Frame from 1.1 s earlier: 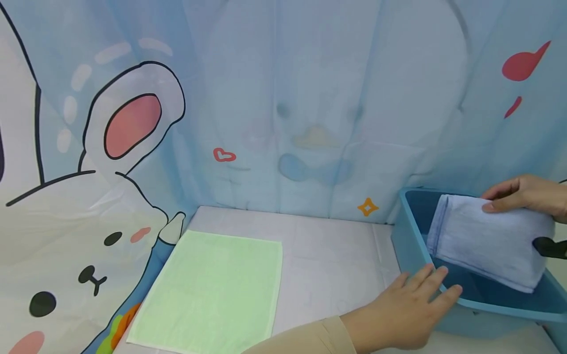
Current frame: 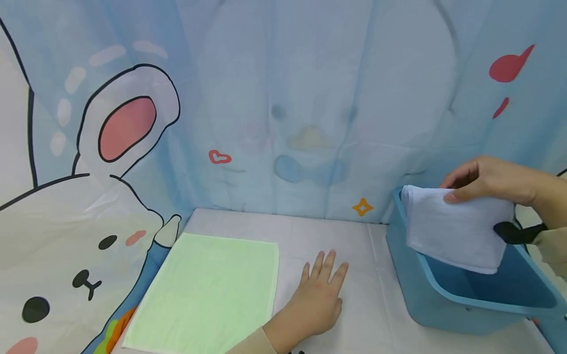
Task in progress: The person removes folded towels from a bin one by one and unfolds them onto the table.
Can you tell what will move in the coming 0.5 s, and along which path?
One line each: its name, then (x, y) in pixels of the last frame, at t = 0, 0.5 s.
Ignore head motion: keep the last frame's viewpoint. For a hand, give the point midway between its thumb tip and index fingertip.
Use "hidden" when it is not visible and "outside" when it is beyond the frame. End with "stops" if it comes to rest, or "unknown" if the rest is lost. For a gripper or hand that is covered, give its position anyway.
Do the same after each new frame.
light blue towel: (457, 228) (426, 233)
left hand: (357, 277) (318, 285)
right hand: (448, 196) (425, 203)

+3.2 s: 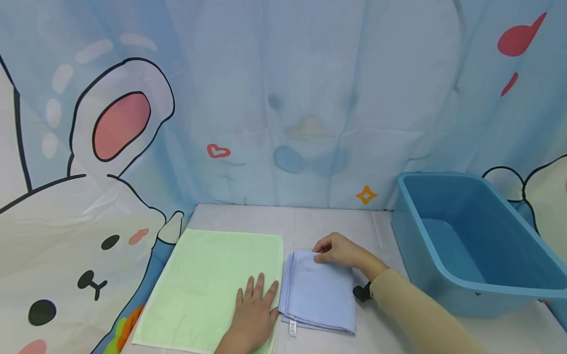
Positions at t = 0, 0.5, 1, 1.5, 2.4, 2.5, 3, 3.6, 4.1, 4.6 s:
light blue towel: (319, 292) (317, 287) (316, 287) (314, 286) (316, 287) (316, 287) (319, 287) (322, 289) (330, 292) (342, 296)
left hand: (295, 291) (295, 291) (295, 290) (295, 290) (296, 291) (297, 291) (307, 302) (313, 308) unknown
right hand: (328, 257) (328, 252) (321, 244) (314, 249) (323, 248) (324, 247) (332, 245) (346, 251) (360, 258) (374, 261)

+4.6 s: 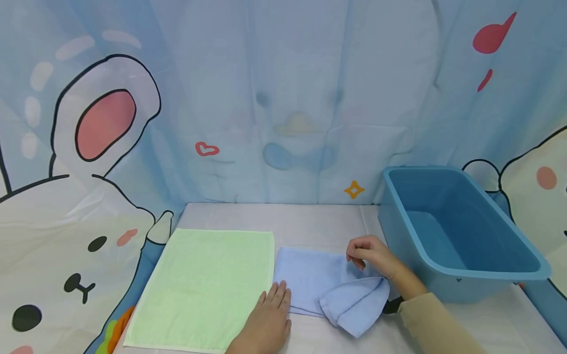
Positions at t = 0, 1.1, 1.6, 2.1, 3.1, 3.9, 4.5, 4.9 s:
right hand: (362, 253) (345, 285) (364, 304) (379, 301) (370, 263) (370, 265) (374, 271) (375, 276)

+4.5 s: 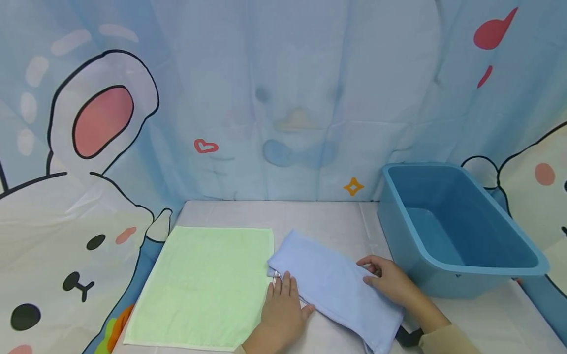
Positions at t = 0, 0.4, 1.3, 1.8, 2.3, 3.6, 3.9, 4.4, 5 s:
light blue towel: (337, 289) (335, 289) (329, 289) (321, 292) (311, 294) stops
left hand: (318, 287) (315, 276) (312, 259) (312, 253) (310, 251) (294, 268) (294, 286) (295, 299) (299, 302)
right hand: (373, 268) (374, 272) (371, 289) (361, 299) (350, 309) (341, 274) (311, 266) (290, 272) (294, 270)

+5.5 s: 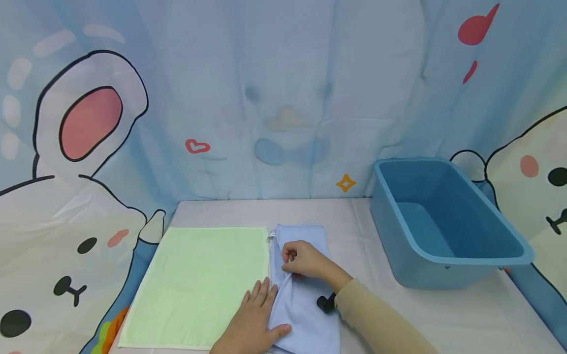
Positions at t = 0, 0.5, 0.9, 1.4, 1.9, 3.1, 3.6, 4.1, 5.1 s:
light blue towel: (305, 290) (306, 291) (307, 291) (307, 290) (310, 290) (321, 293) (328, 293) stops
left hand: (299, 301) (309, 312) (307, 312) (309, 317) (309, 307) (304, 309) (303, 310) (300, 309) (307, 338)
right hand: (301, 264) (318, 260) (332, 260) (345, 262) (357, 266) (381, 275) (390, 280) (393, 286) (388, 323)

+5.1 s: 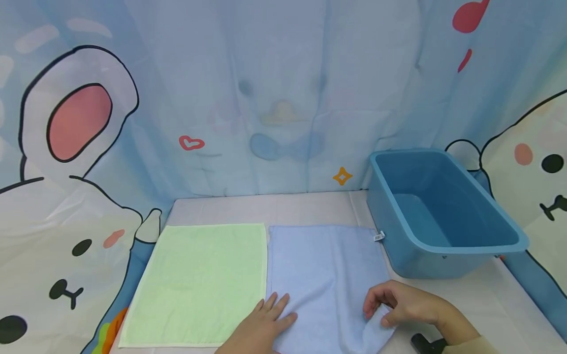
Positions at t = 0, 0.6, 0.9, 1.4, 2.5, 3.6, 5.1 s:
left hand: (307, 331) (300, 342) (300, 350) (309, 341) (344, 285) (341, 264) (326, 239)
right hand: (386, 314) (388, 316) (389, 311) (387, 306) (343, 288) (346, 262) (349, 244)

